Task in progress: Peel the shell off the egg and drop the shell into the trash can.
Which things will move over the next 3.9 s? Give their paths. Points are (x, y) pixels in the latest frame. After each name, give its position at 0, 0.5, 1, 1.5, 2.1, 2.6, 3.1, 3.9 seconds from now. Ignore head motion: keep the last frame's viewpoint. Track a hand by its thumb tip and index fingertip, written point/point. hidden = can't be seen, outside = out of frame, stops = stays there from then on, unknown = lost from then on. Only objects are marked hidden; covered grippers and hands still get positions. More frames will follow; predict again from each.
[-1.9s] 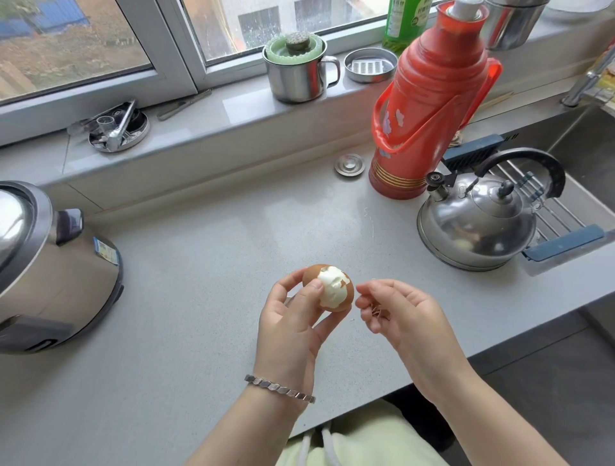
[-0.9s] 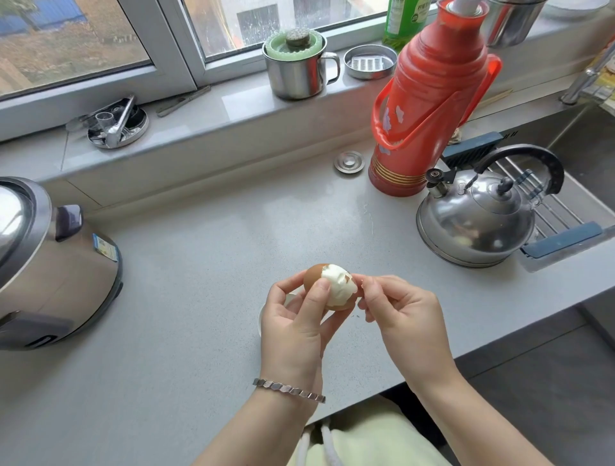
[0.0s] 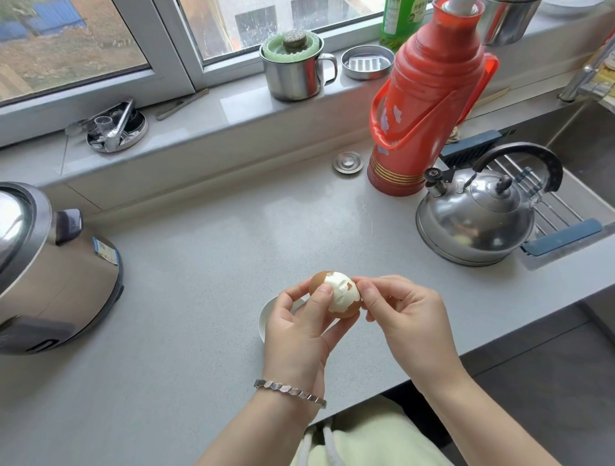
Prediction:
partly peeled boiled egg: (336, 294) (337, 291) (341, 296) (341, 297) (340, 295) (339, 298) (339, 298) (349, 308)
left hand: (332, 283)/(326, 275) (330, 284)/(332, 271) (336, 287)/(332, 277) (339, 286)/(341, 276) (340, 285)/(338, 271) (338, 286)/(338, 273) (333, 285)/(334, 272) (346, 293)/(350, 287)
right hand: (354, 280)/(344, 281) (372, 281)/(361, 293) (362, 286)/(348, 297) (367, 274)/(353, 292) (353, 285)/(345, 283) (355, 280)/(345, 296) (373, 294)/(356, 288) (367, 279)/(350, 293)

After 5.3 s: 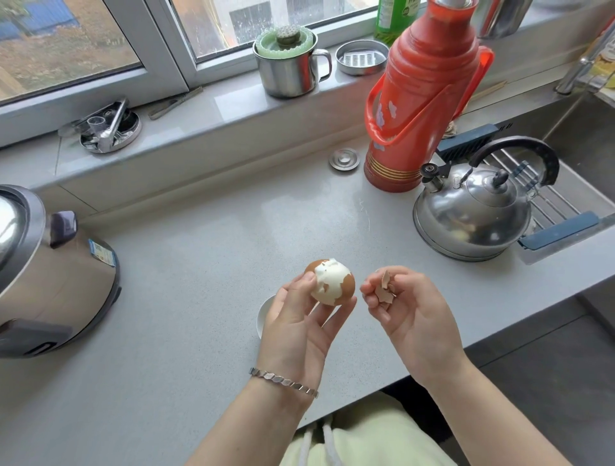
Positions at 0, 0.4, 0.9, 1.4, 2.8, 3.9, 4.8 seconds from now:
partly peeled boiled egg: (331, 282) (334, 279) (336, 284) (344, 280) (332, 280) (336, 280) (337, 298)
bunch of eggshell pieces: (385, 288) (384, 294) (383, 300) (382, 306) (370, 297) (375, 298) hidden
left hand: (319, 271)/(328, 263) (328, 274)/(315, 269) (343, 279)/(314, 274) (341, 272)/(322, 273) (321, 275)/(320, 264) (323, 275)/(327, 258) (335, 281)/(331, 276)
right hand: (388, 277)/(369, 284) (360, 273)/(344, 279) (360, 271)/(345, 300) (379, 285)/(360, 285) (366, 284)/(347, 278) (372, 265)/(349, 275) (351, 281)/(339, 287)

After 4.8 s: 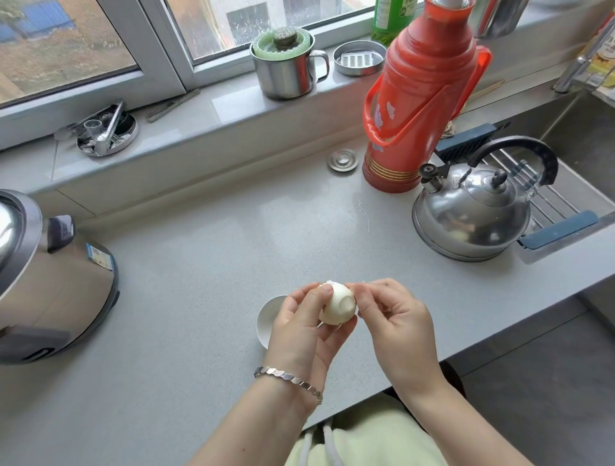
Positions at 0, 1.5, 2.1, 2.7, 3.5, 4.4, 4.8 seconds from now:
partly peeled boiled egg: (336, 302) (340, 298) (331, 290) (341, 289) (339, 286) (332, 288) (339, 295)
bunch of eggshell pieces: hidden (383, 305) (380, 311) hidden hidden (396, 295) (386, 300)
left hand: (334, 284)/(330, 279) (335, 287)/(339, 287) (328, 278)/(327, 275) (336, 281)/(337, 277) (331, 277)/(333, 271) (330, 275)/(337, 283) (338, 284)/(346, 284)
right hand: (351, 285)/(339, 291) (375, 290)/(364, 291) (367, 291)/(355, 295) (359, 277)/(345, 276) (356, 277)/(351, 274) (366, 280)/(366, 274) (349, 286)/(342, 278)

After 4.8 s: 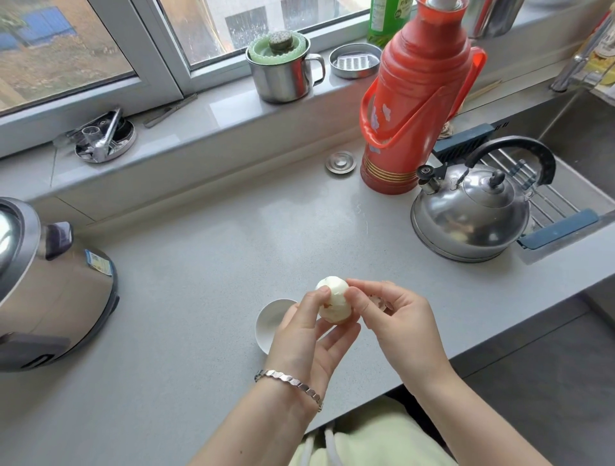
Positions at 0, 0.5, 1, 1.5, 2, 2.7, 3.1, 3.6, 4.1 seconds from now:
partly peeled boiled egg: (334, 299) (336, 301) (340, 305) (344, 311) (345, 314) (353, 314) (350, 313) (350, 309) (347, 317)
bunch of eggshell pieces: (381, 304) (385, 306) (388, 307) hidden hidden (398, 308) (399, 307) (391, 311) (398, 317)
left hand: (333, 288)/(342, 288) (334, 294)/(343, 291) (340, 295)/(350, 294) (344, 302)/(348, 300) (341, 306)/(345, 305) (352, 315)/(354, 293) (356, 315)/(353, 292) (351, 311)/(354, 288) (344, 311)/(351, 298)
right hand: (344, 290)/(338, 282) (363, 283)/(355, 286) (357, 294)/(343, 285) (360, 296)/(344, 296) (364, 295)/(348, 304) (364, 305)/(358, 299) (364, 296)/(357, 304) (391, 293)/(361, 293) (358, 298)/(346, 304)

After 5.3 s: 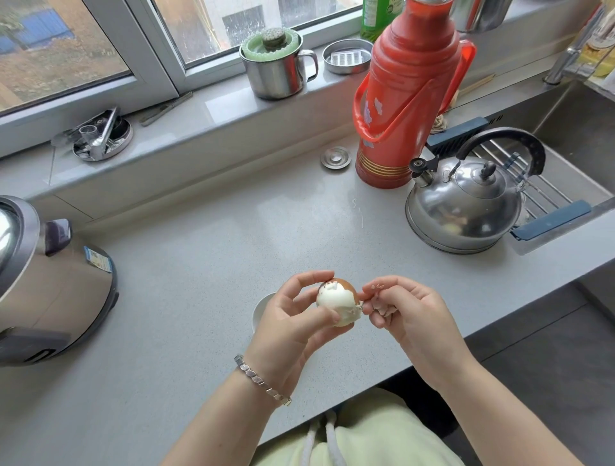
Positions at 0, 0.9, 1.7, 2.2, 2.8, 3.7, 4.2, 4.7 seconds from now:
partly peeled boiled egg: (338, 301) (332, 296) (329, 299) (325, 302) (321, 302) (321, 292) (320, 291) (327, 299)
bunch of eggshell pieces: (385, 308) (377, 302) (377, 295) hidden hidden (371, 300) (362, 302) hidden
left hand: (342, 320)/(341, 278) (349, 292)/(336, 272) (348, 295)/(334, 271) (345, 295)/(329, 275) (339, 298)/(326, 277) (340, 303)/(332, 264) (342, 306)/(337, 265) (351, 309)/(344, 269)
right hand: (371, 296)/(358, 298) (347, 285)/(336, 291) (344, 288)/(331, 282) (340, 287)/(324, 281) (337, 285)/(326, 289) (370, 294)/(368, 302) (344, 274)/(330, 279) (345, 281)/(330, 286)

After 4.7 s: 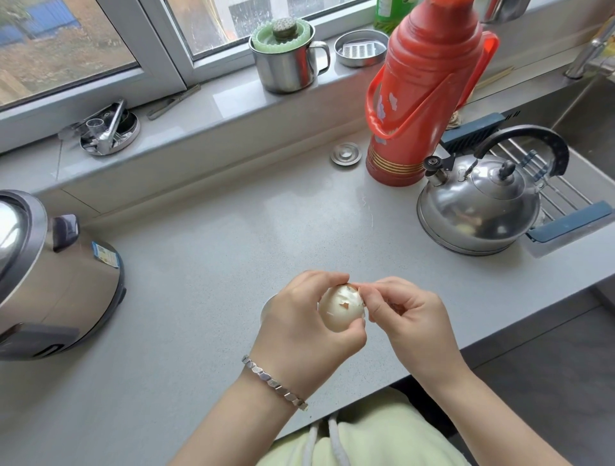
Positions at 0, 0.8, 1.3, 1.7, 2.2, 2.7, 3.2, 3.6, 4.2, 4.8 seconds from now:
partly peeled boiled egg: (341, 306) (342, 308) (342, 304) (342, 305) (342, 289) (340, 296) (342, 294) (339, 284) stops
bunch of eggshell pieces: hidden hidden hidden (393, 302) (395, 299) (396, 295) (397, 291) (389, 294) (394, 288) (391, 297)
left hand: (368, 319)/(359, 274) (366, 319)/(356, 276) (373, 315)/(357, 272) (368, 316)/(358, 276) (369, 308)/(348, 260) (361, 305)/(353, 266) (366, 307)/(351, 268) (359, 303)/(345, 262) (373, 298)/(345, 262) (346, 294)/(336, 258)
right hand: (360, 289)/(345, 293) (358, 287)/(344, 287) (359, 289)/(346, 283) (357, 283)/(347, 287) (370, 273)/(357, 282) (357, 278)/(343, 285) (366, 272)/(355, 285) (389, 253)/(366, 279) (358, 273)/(352, 279) (369, 279)/(360, 274)

